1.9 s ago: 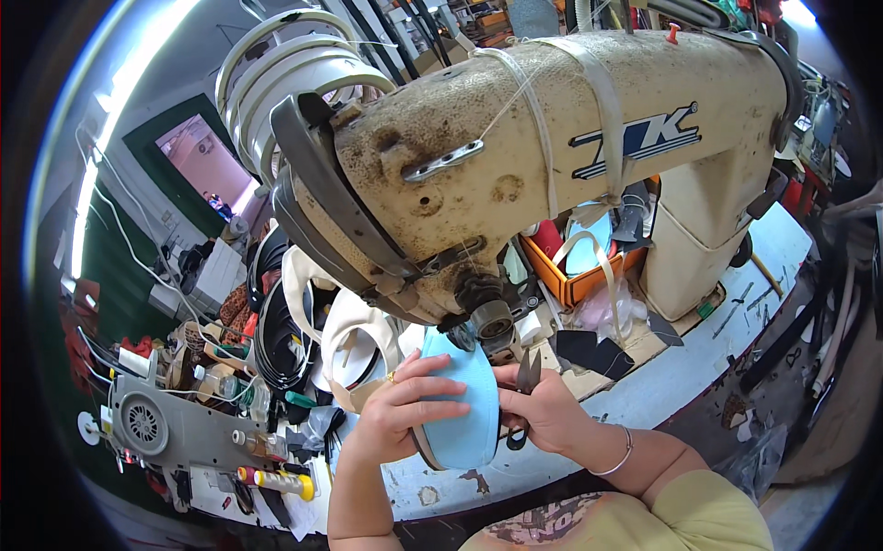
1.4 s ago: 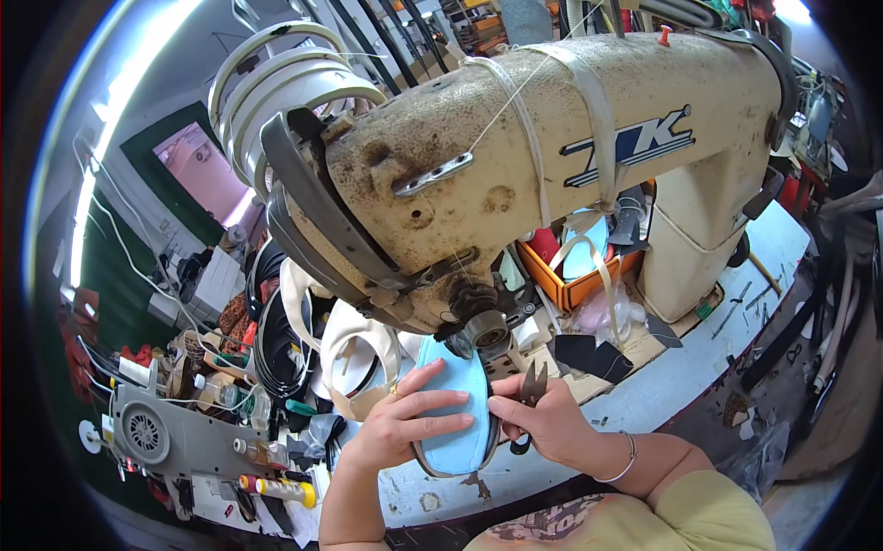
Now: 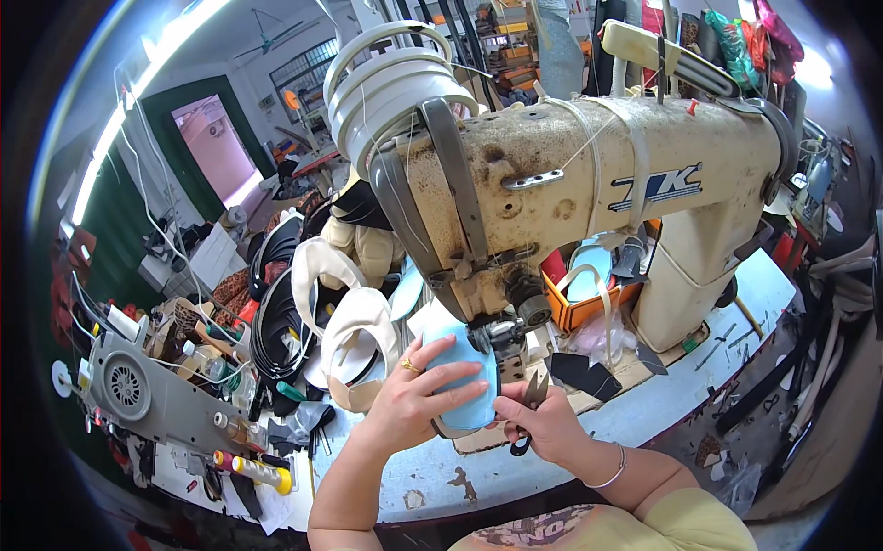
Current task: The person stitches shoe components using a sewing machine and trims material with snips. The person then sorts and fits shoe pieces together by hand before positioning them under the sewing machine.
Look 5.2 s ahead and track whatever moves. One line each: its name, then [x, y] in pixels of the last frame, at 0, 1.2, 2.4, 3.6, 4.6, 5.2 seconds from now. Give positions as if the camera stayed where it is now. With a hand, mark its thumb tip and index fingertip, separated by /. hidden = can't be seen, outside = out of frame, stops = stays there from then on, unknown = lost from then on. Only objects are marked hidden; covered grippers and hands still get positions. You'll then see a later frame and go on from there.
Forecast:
light blue insole stitched to a shoe upper: [459, 375] [455, 358] [453, 358] [445, 328] [429, 337] [459, 329]
black thread snips: [531, 401] [541, 401] [527, 384] [541, 375] hidden [594, 402]
left hand: [454, 414]/[485, 389] [491, 407]/[502, 400] [462, 400]/[464, 385] [461, 368]/[470, 360] [462, 356]/[433, 334] [491, 358]/[456, 325]
right hand: [496, 404]/[488, 399] [526, 401]/[524, 376] [492, 390]/[493, 386] [507, 364]/[501, 366] [710, 277]/[726, 260] [602, 403]/[590, 393]

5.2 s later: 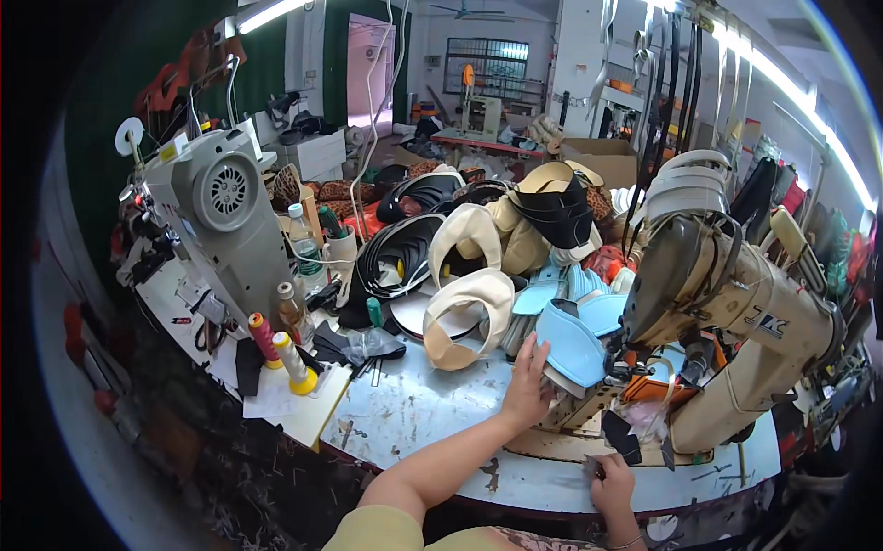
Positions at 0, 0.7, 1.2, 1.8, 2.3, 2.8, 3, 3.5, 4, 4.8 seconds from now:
black thread snips: [596, 468] [521, 466] [536, 471] [538, 452] [525, 456] [516, 460] [511, 462] [495, 457] [506, 463] [501, 456]
beige shoe upper with tan heel: [466, 318] [467, 318] [451, 357] [482, 462] [481, 467] [441, 446] [375, 379] [370, 374] stops
left hand: [547, 386]/[548, 343] [438, 325]/[421, 307] [432, 353]/[417, 330] [464, 452]/[456, 430] [452, 437]/[459, 428] [406, 411]/[409, 400] [326, 362]/[324, 349] [401, 465]/[409, 459] [405, 481]/[412, 470] [418, 525]/[422, 508]
right hand: [600, 473]/[597, 460] [529, 470]/[522, 453] [541, 474]/[531, 461] [528, 458]/[534, 439] [526, 459]/[530, 444] [510, 468]/[511, 447] [506, 470]/[505, 456] [489, 468]/[483, 453] [496, 481]/[488, 464] [500, 499]/[500, 470]

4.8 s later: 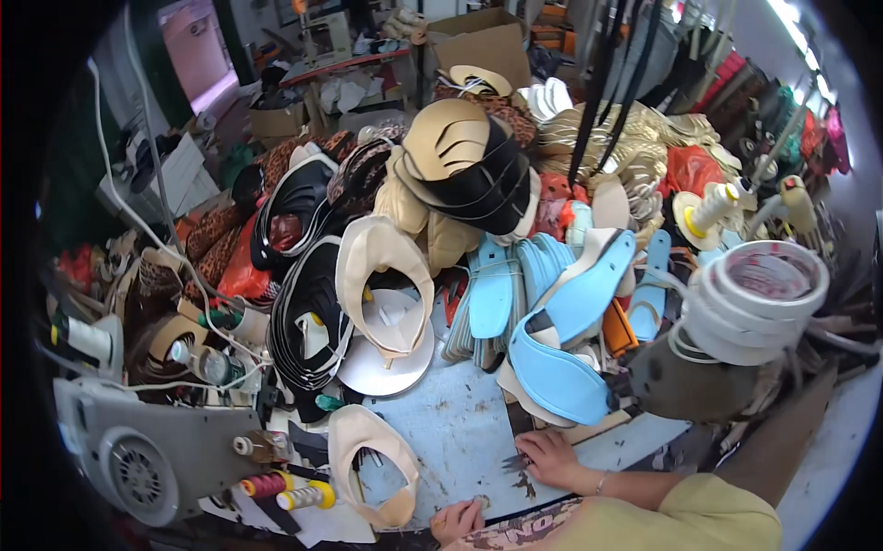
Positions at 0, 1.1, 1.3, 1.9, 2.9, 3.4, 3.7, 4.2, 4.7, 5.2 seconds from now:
bundle of black and tan shoe uppers: [466, 164] [466, 164] [451, 170] [379, 110] [375, 149] stops
light blue insole with cream upper attached: [589, 285] [589, 285] [589, 285] [627, 208] [637, 197] stops
tied bundle of light blue insoles: [544, 264] [544, 264] [544, 264] [544, 264] [543, 308] [545, 284] [535, 277] [568, 187] stops
tied bundle of blue and beige insoles: [484, 302] [484, 302] [484, 302] [484, 302] [484, 302] [484, 302] [484, 302] [484, 302] [494, 291] [462, 240]
left hand: [480, 515]/[474, 501] [476, 261]/[461, 235] [474, 232]/[453, 200] [370, 170]/[367, 143] [528, 365]/[514, 334] [552, 340]/[512, 309] [551, 326]/[508, 295] [535, 224]/[515, 209] [510, 318]/[460, 281] [483, 325]/[416, 248]
right hand: [532, 464]/[519, 444] [611, 363]/[604, 369] [570, 366]/[566, 370] [618, 258]/[613, 258] [567, 327]/[570, 315] [588, 335]/[577, 324] [601, 319]/[589, 308] [618, 288]/[594, 273] [537, 380]/[523, 370] [582, 417]/[583, 415]

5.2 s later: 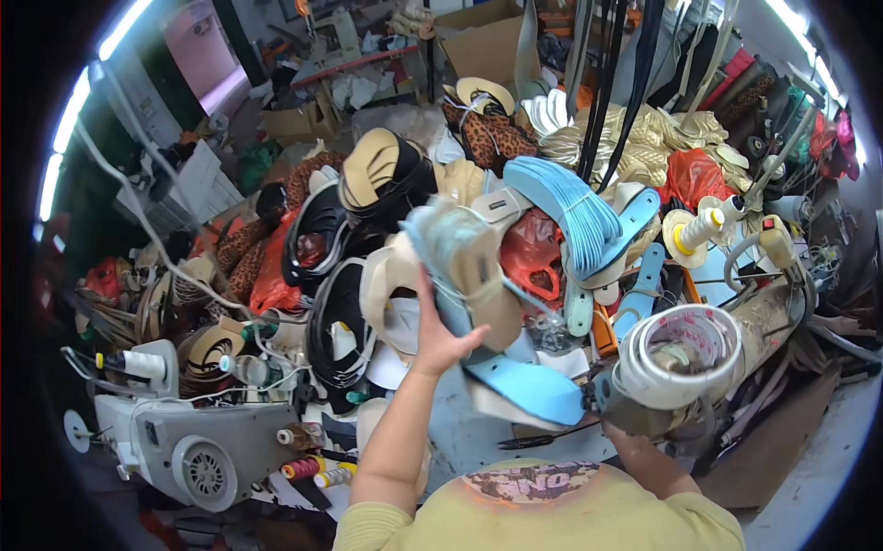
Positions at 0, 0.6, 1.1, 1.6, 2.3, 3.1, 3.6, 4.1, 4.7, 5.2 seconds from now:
tied bundle of blue and beige insoles: [466, 275] [407, 411] [462, 417] [463, 408] [425, 409] [456, 399] [454, 392] [469, 399] [455, 384] [462, 403]
light blue insole with beige back: hidden hidden hidden hidden [412, 400] [440, 401] [445, 415] [363, 362] [458, 425] [445, 412]
left hand: [488, 336]/[430, 270] [440, 409]/[440, 384] [469, 429]/[448, 404] [471, 432]/[448, 408] [435, 434]/[413, 404] [440, 403]/[416, 385] [430, 404]/[427, 398] [336, 364]/[320, 352] [465, 417]/[468, 398] [436, 404]/[439, 390]
right hand: [581, 407]/[583, 405] [476, 363]/[482, 338] [485, 372]/[493, 356] [491, 414]/[497, 391] [455, 461]/[441, 439] [468, 420]/[479, 372] [461, 414]/[484, 365] [478, 412]/[497, 366] [492, 377]/[492, 380] [505, 366]/[502, 360]

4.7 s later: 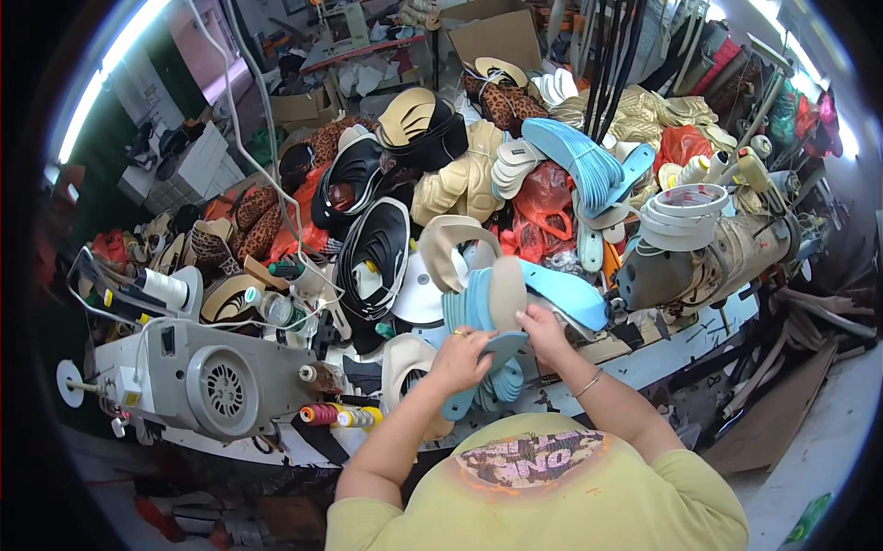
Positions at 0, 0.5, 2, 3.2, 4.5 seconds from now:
black thread snips: hidden [554, 377] [554, 377] [557, 380] [634, 356]
tied bundle of blue and beige insoles: [481, 320] [489, 338] [497, 134] stops
light blue insole with beige back: [483, 365] [469, 354] [473, 331] [494, 365] [449, 348]
light blue insole with beige back: [508, 293] [522, 270] [502, 289] [545, 419] [591, 412]
left hand: [491, 355]/[494, 335] [461, 343]/[463, 332] [447, 307]/[463, 293] [539, 422]/[525, 401] [497, 362]/[500, 343]
right hand: [515, 318]/[514, 321] [534, 291]/[529, 289] [523, 303]/[508, 288] [562, 375]/[557, 368] [594, 381]/[593, 378]

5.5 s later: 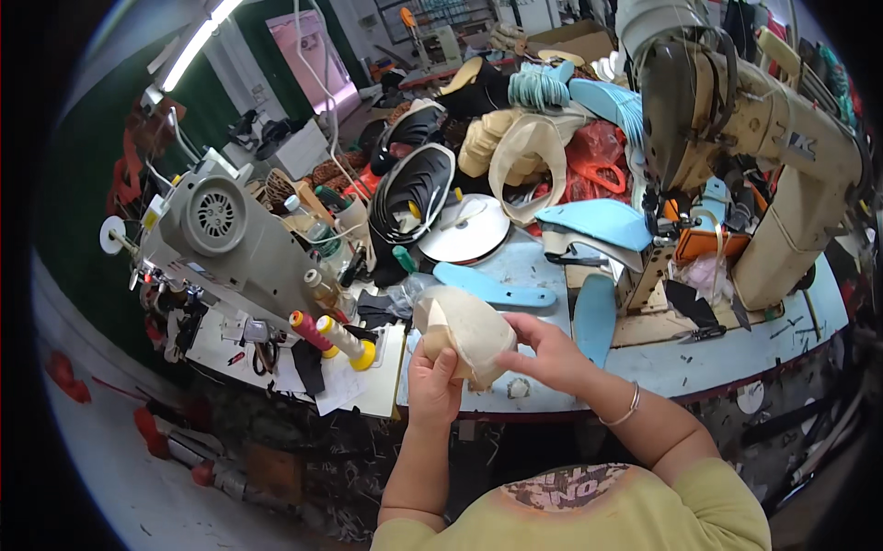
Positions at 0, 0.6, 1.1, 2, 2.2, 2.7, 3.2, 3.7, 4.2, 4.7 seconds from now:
beige shoe upper with tan heel: [462, 335] [476, 341] [458, 321] [440, 310] [435, 311] [449, 310] [449, 310] [449, 310] [449, 310] [441, 291]
light blue insole with beige back: [595, 320] [595, 320] [595, 320] [595, 320] [594, 333] [594, 349] [543, 382] [540, 378] [531, 380] [410, 395]
left hand: [445, 350]/[448, 325] [480, 374]/[475, 338] [461, 342]/[456, 318] [491, 373]/[491, 352] [452, 391]/[456, 359] [586, 337]/[563, 302] [539, 358]/[541, 347] [542, 363]/[544, 355] [526, 369]/[528, 358] [393, 390]/[391, 376]
right hand: [499, 356]/[494, 324] [509, 375]/[507, 328] [489, 354]/[486, 311] [566, 335]/[561, 301] [615, 336]/[616, 315] [598, 352]/[605, 303] [549, 345]/[545, 316] [554, 322]/[542, 323] [555, 304]/[539, 313] [459, 302]/[457, 288]

